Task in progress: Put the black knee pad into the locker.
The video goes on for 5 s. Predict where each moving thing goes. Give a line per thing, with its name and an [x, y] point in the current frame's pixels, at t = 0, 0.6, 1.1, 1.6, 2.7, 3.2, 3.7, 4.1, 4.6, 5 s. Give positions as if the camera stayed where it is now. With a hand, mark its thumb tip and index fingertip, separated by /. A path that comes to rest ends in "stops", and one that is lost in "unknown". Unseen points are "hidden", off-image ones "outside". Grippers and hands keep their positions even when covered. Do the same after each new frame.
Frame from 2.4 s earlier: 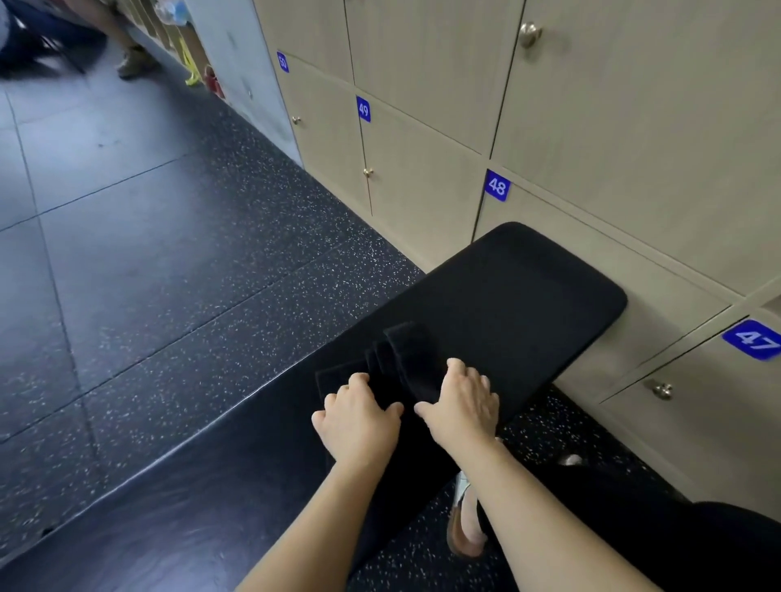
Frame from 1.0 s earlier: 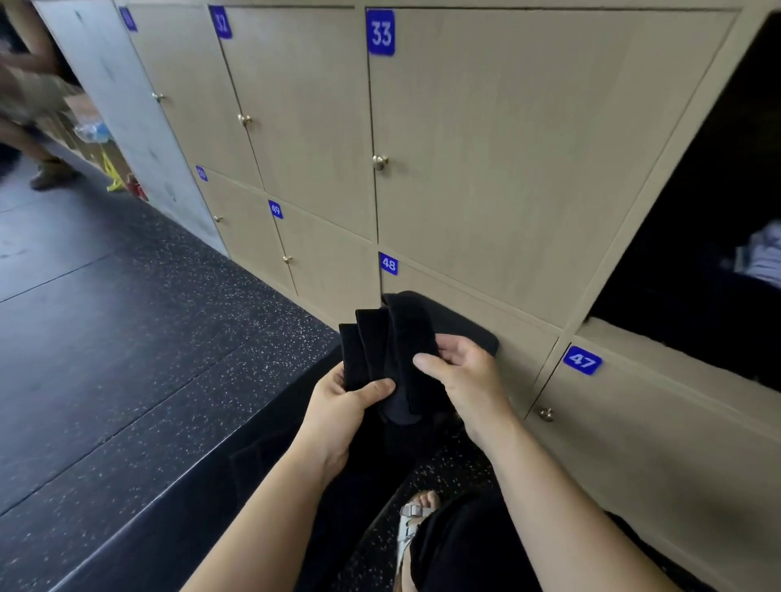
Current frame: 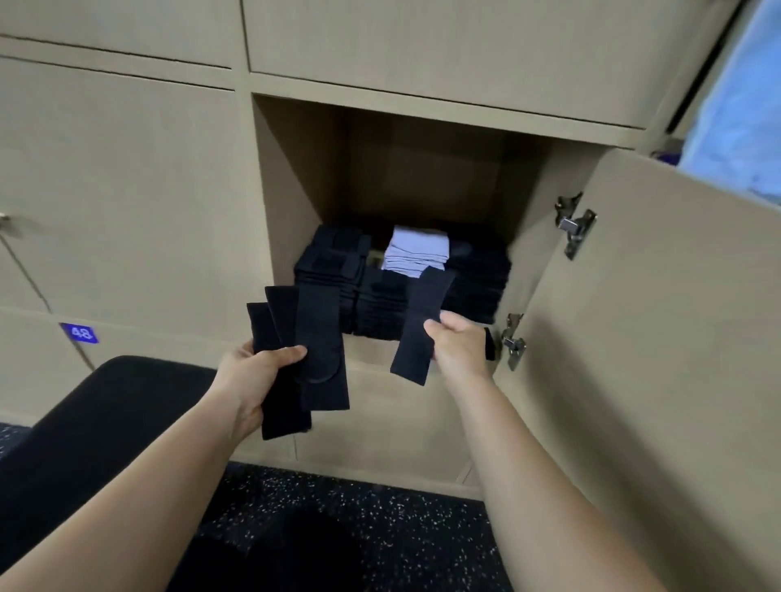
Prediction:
black knee pad: [422, 326] [454, 290] [450, 324] [453, 323] [453, 323] hidden hidden hidden hidden hidden
black knee pad: [321, 348] [395, 289] [398, 292] [397, 297] [454, 289] [441, 311] [447, 314] [451, 316] [448, 305] [448, 305]
black knee pad: [286, 337] [344, 312] [345, 321] [351, 323] [366, 333] [373, 335] [375, 340] [379, 341] [380, 339] [402, 336]
black knee pad: [273, 376] [327, 350] [327, 357] [335, 359] [338, 360] [347, 359] [347, 363] [350, 364] [350, 362] [347, 353]
left hand: [307, 350]/[299, 335] [354, 335]/[349, 320] [355, 346]/[354, 331] [362, 342]/[358, 326] [366, 337]/[358, 327] [373, 343]/[370, 335] [373, 347]/[370, 339] [377, 349]/[374, 340] [382, 346]/[375, 337] [344, 337]/[348, 333]
right hand: [426, 326]/[438, 328] [476, 311]/[467, 288] [458, 345]/[450, 349] [425, 325]/[427, 325] [479, 289]/[475, 276] [458, 346]/[450, 323] [461, 344]/[447, 333] [458, 353]/[446, 343] [397, 328]/[393, 346] [409, 337]/[410, 344]

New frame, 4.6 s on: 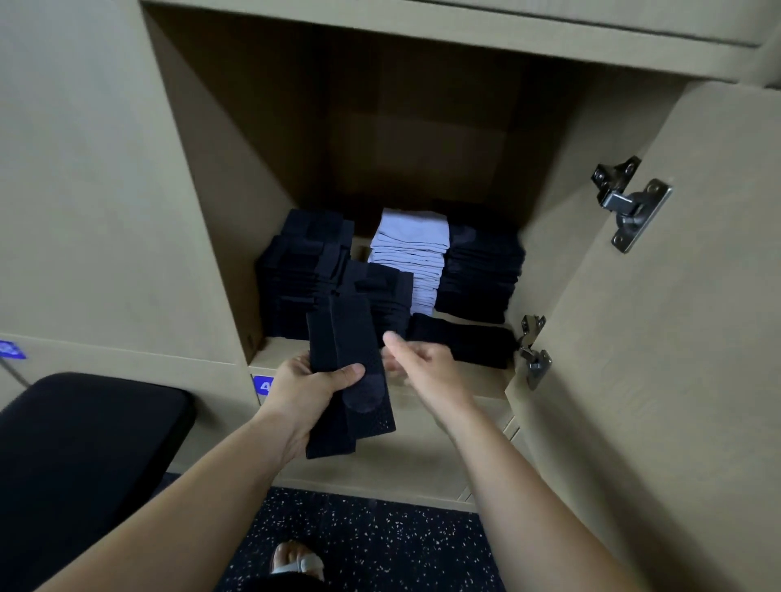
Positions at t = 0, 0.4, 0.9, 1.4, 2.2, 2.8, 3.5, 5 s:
black knee pad: [361, 364] [391, 360] [474, 303] [450, 315] [447, 331] [465, 341] [465, 341] hidden
black knee pad: [326, 388] [320, 379] [344, 344] [355, 351] [348, 352] [337, 360] [362, 346] [444, 330]
left hand: [366, 367]/[358, 353] [317, 357]/[323, 351] [335, 338]/[330, 336] [348, 347]/[347, 350] [348, 348]/[344, 349] [340, 348]/[337, 341] [321, 316]/[330, 315] [347, 337]/[342, 337]
right hand: [386, 340]/[382, 363] [401, 354]/[403, 364] [491, 306]/[496, 321] [469, 327]/[460, 316] [449, 343]/[455, 335] [355, 351]/[347, 345] [372, 337]/[365, 344] [438, 342]/[454, 327]

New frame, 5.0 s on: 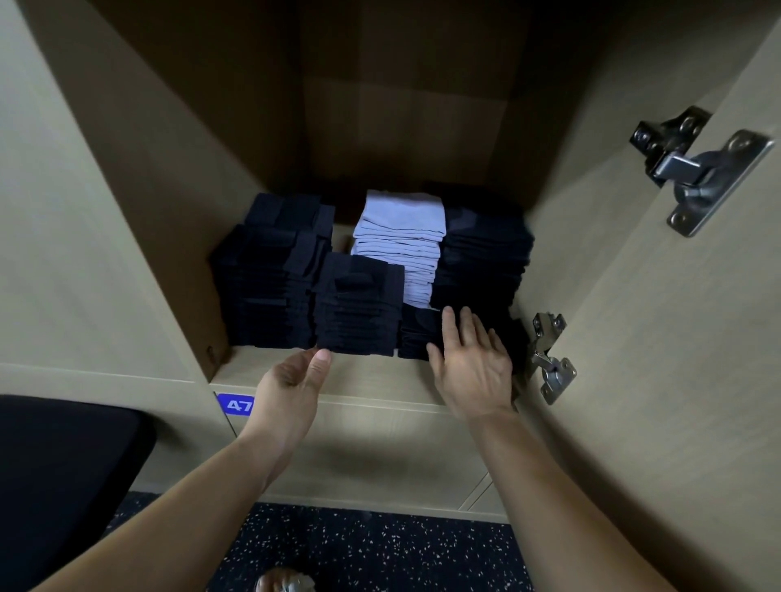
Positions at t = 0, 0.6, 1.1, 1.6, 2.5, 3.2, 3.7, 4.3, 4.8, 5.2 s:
black knee pad: hidden hidden hidden hidden outside outside outside [310, 473] [447, 273] [451, 296]
black knee pad: hidden hidden hidden hidden outside hidden outside [219, 432] [294, 388] [302, 382]
black knee pad: hidden hidden hidden hidden outside hidden outside [179, 482] [270, 411] [279, 398]
left hand: [324, 349]/[320, 345] [302, 356]/[283, 331] outside unknown
right hand: [435, 347]/[453, 328] [443, 362]/[455, 320] outside unknown

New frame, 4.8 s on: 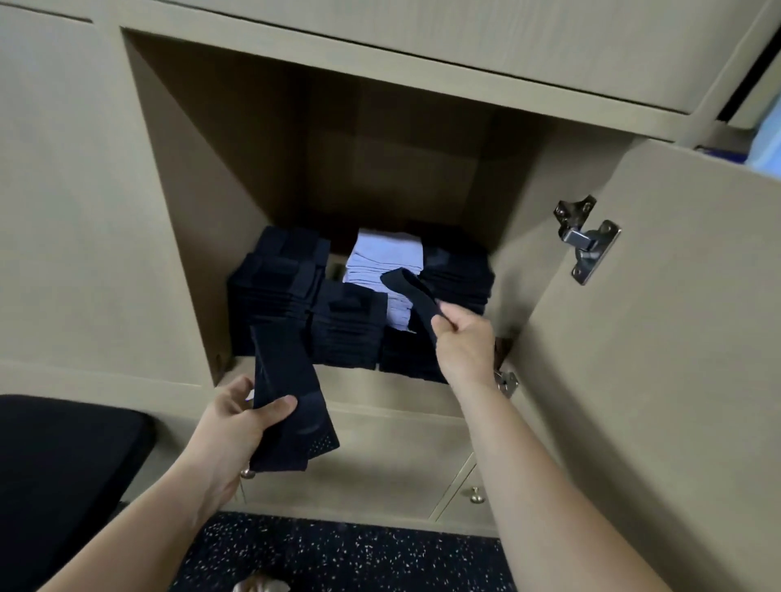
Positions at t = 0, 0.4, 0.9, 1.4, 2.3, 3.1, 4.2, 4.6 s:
black knee pad: [421, 302] [425, 320] [424, 342] [423, 345] [425, 349] [425, 349] hidden hidden
black knee pad: [297, 388] [302, 383] [303, 392] [312, 389] [311, 411] [431, 297] [422, 342] [421, 340]
black knee pad: [277, 405] [284, 394] [286, 403] [295, 400] [239, 445] [298, 381] [308, 391] [305, 385]
left hand: [296, 399]/[292, 377] [302, 392]/[299, 374] [302, 405]/[300, 382] [311, 396]/[309, 375] [247, 408]/[280, 400] [296, 372]/[306, 366] [305, 386]/[315, 378] [303, 378]/[313, 374]
right hand: [438, 317]/[430, 300] [442, 326]/[434, 302] [443, 368]/[426, 340] [419, 355]/[419, 339] [316, 406]/[336, 440] [461, 298]/[451, 277] [420, 351]/[433, 345] [417, 348]/[437, 335]

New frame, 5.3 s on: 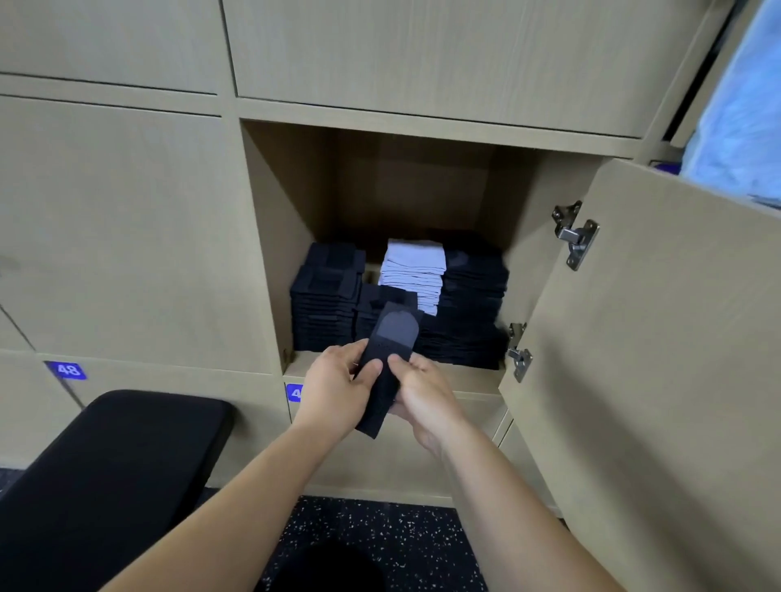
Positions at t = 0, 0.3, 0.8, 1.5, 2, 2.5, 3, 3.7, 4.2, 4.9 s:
black knee pad: [386, 366] [395, 356] [451, 326] [449, 322] [449, 330] [456, 333] stops
left hand: [377, 360]/[379, 337] [375, 350]/[394, 331] [375, 344]/[365, 331] [398, 360]/[378, 338] [395, 374]/[380, 364] [447, 348]/[448, 314] [431, 357]/[440, 321] [427, 370]/[440, 330] [413, 369]/[431, 346] [430, 348]/[434, 340]
right hand: [390, 358]/[371, 354] [402, 342]/[386, 345] [456, 324]/[447, 322] [463, 346]/[457, 319] [452, 349]/[455, 345] [468, 368]/[475, 334] [477, 355]/[482, 322] [474, 382]/[475, 347] [478, 357]/[472, 351] [477, 357]/[474, 350]

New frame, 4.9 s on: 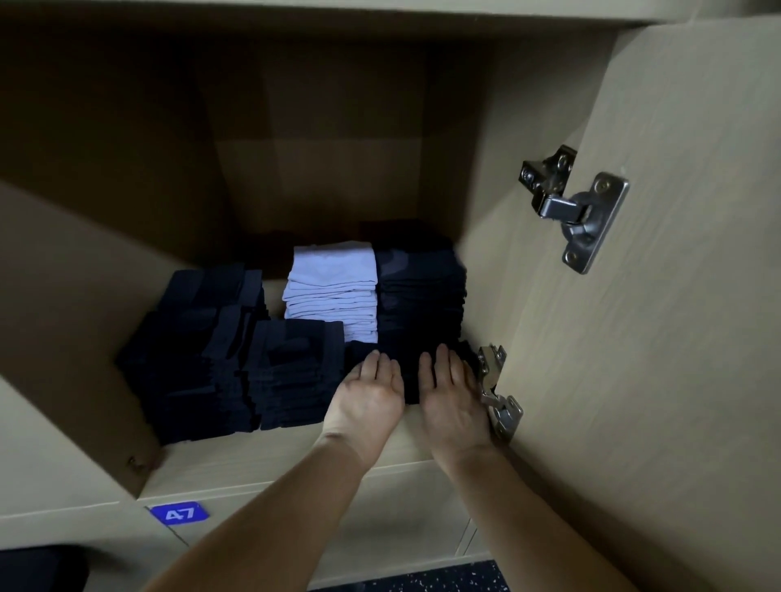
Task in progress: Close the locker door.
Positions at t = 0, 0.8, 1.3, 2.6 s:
wooden locker door number 34: [653, 330] [653, 330] [572, 381] [352, 359]
left hand: [371, 400]/[377, 384] outside unknown
right hand: [440, 400]/[436, 384] outside unknown

